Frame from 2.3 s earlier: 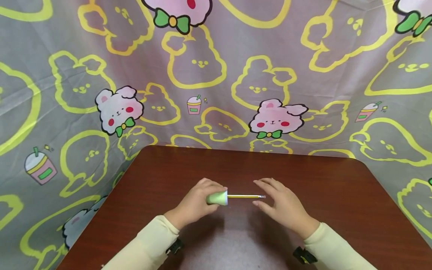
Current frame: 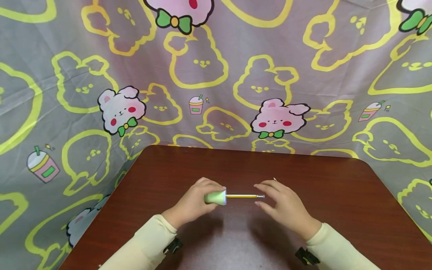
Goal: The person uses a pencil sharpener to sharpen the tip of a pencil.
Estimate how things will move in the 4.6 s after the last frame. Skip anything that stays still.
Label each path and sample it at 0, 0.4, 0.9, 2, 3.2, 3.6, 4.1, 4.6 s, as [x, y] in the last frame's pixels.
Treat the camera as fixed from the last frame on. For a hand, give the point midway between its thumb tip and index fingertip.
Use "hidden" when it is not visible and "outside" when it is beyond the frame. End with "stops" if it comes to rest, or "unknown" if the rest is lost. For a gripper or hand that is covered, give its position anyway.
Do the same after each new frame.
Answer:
right hand: [255, 196] [255, 197] [255, 201] [253, 193] [254, 205] [256, 209] [255, 190] [256, 195]

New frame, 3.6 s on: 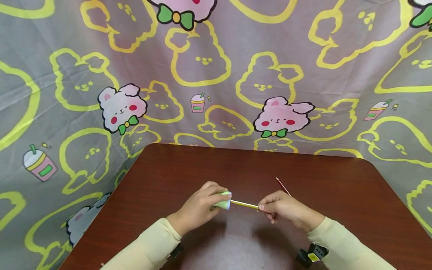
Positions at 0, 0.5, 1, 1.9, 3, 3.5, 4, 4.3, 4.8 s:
right hand: [258, 210] [258, 191] [259, 196] [259, 208] [258, 198] [258, 206] [258, 204] [258, 204] [262, 201]

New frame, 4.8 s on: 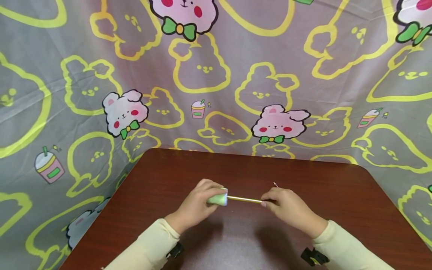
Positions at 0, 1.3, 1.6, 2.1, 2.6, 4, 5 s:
yellow pencil: [246, 200] [251, 201] [252, 200] [252, 198] [255, 196] [262, 194] [261, 199]
right hand: [261, 204] [266, 211] [266, 211] [266, 211] [267, 209] stops

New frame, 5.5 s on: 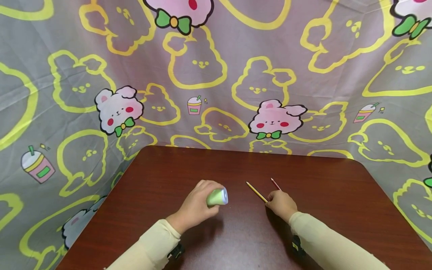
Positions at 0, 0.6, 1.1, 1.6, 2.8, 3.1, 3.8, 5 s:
right hand: [267, 205] [266, 205] [267, 201] [267, 195] [284, 192] [286, 196] [289, 200] [292, 206]

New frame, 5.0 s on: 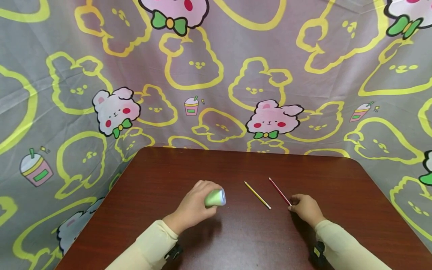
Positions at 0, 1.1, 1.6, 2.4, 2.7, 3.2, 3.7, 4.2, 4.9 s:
red pencil: [281, 192] [282, 193] [287, 188] [284, 187] [281, 186] [275, 189] [267, 189] [259, 193] [254, 197]
right hand: [290, 205] [293, 204] [296, 199] [296, 195] [293, 194] [289, 196] [282, 196] [275, 198] [269, 201]

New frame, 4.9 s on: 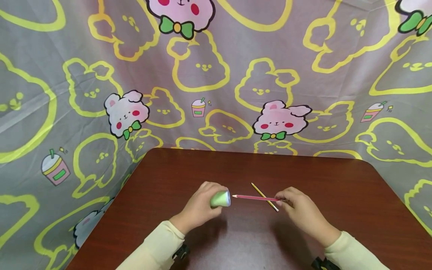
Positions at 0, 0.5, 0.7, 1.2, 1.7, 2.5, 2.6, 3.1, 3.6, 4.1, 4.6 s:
red pencil: [258, 198] [255, 199] [254, 199] [251, 200] [249, 199] [248, 200] [248, 199] [249, 197] [247, 197] [248, 197] [251, 204]
right hand: [276, 203] [273, 203] [272, 203] [269, 201] [266, 201] [263, 201] [263, 199] [263, 198] [264, 198] [263, 199] [264, 209]

